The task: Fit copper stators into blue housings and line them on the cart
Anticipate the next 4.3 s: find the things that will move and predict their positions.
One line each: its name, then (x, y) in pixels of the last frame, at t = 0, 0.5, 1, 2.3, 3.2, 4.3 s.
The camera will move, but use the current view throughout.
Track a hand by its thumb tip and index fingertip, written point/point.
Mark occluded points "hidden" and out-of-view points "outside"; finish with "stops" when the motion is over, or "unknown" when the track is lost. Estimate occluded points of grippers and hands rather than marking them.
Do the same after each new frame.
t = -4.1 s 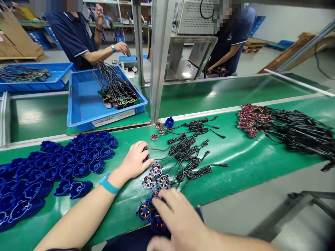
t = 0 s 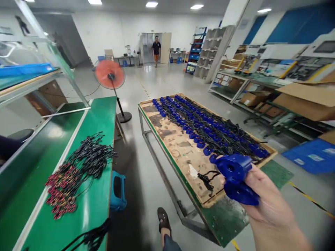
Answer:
bunch of assembled blue housings: (237, 178) (225, 147) (199, 134) (167, 119) (167, 119) (169, 125)
bunch of assembled blue housings: hidden (130, 141) hidden (167, 114) stops
right hand: (244, 173)/(231, 165) (225, 141)/(226, 144) (197, 135)/(200, 140) (176, 121)/(175, 123) (171, 117)/(171, 117) (184, 132)/(184, 131)

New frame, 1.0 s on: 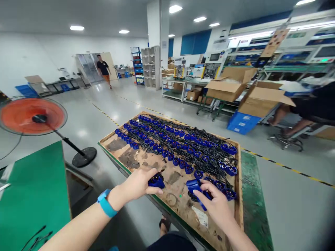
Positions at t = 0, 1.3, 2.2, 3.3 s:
bunch of assembled blue housings: (198, 190) (144, 159) (144, 159) (149, 164)
right hand: (195, 190)/(200, 192) (154, 154)/(154, 155) (147, 152)/(147, 151) (169, 166)/(168, 165)

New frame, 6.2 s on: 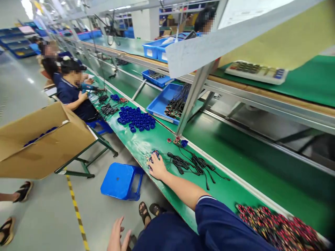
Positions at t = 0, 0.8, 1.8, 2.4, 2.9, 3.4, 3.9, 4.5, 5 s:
bunch of assembled blue housings: hidden hidden (181, 197) (162, 207) hidden hidden hidden hidden hidden
bunch of assembled blue housings: (154, 158) (183, 196) (201, 196) (230, 204) outside hidden hidden hidden hidden
left hand: (128, 230)/(124, 218) (169, 184)/(178, 173) (187, 205)/(181, 192) (171, 221)/(155, 197) unknown
right hand: (149, 171)/(149, 163) (179, 208)/(175, 196) (198, 198)/(194, 188) (236, 198)/(208, 194) unknown

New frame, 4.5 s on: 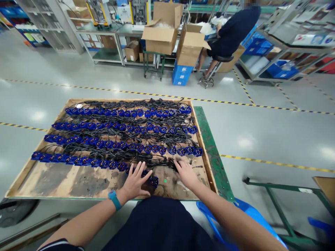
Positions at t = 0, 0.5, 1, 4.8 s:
bunch of assembled blue housings: (137, 172) (136, 170) (130, 166) hidden
bunch of assembled blue housings: (153, 181) (153, 172) (147, 167) hidden
left hand: (149, 194)/(151, 170) (156, 178)/(153, 160) (141, 177)/(140, 159) unknown
right hand: (177, 171)/(174, 161) (176, 159)/(170, 151) (151, 178)/(152, 164) unknown

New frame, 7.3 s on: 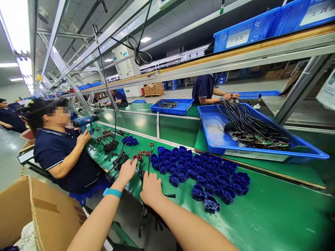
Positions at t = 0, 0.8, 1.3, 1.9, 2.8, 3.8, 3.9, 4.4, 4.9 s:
bundle of copper stators with black cables: (146, 178) (172, 209) outside outside outside outside stops
blue plastic housing: hidden hidden hidden hidden hidden (300, 217) (303, 218) (322, 228) (326, 233)
left hand: (138, 160)/(136, 163) (156, 175)/(152, 164) (179, 205)/(172, 193) outside/(246, 234) (277, 195)/(261, 176) (316, 232)/(297, 207) (323, 236)/(302, 210) (329, 242)/outside (333, 245)/outside
right hand: (144, 195)/(146, 173) (189, 235)/(172, 211) outside unknown

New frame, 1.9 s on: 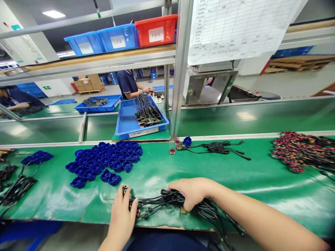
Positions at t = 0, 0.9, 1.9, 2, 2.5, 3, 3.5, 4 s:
bundle of copper stators with black cables: (167, 199) (209, 158) (203, 158) stops
copper stator with black cable: hidden hidden (165, 159) (164, 159) (162, 161) (162, 162) stops
left hand: (134, 199)/(131, 188) (148, 155)/(142, 147) (161, 165)/(156, 157) (161, 166)/(157, 158) (160, 168)/(161, 158) (161, 169)/(162, 158) (161, 169)/(159, 156) (162, 169)/(159, 156)
right hand: (188, 209)/(169, 195) (175, 169)/(175, 162) (163, 162)/(163, 156) (163, 162)/(163, 156) (161, 165)/(160, 159) (162, 167)/(159, 160) (163, 165)/(159, 158) (162, 164)/(158, 162)

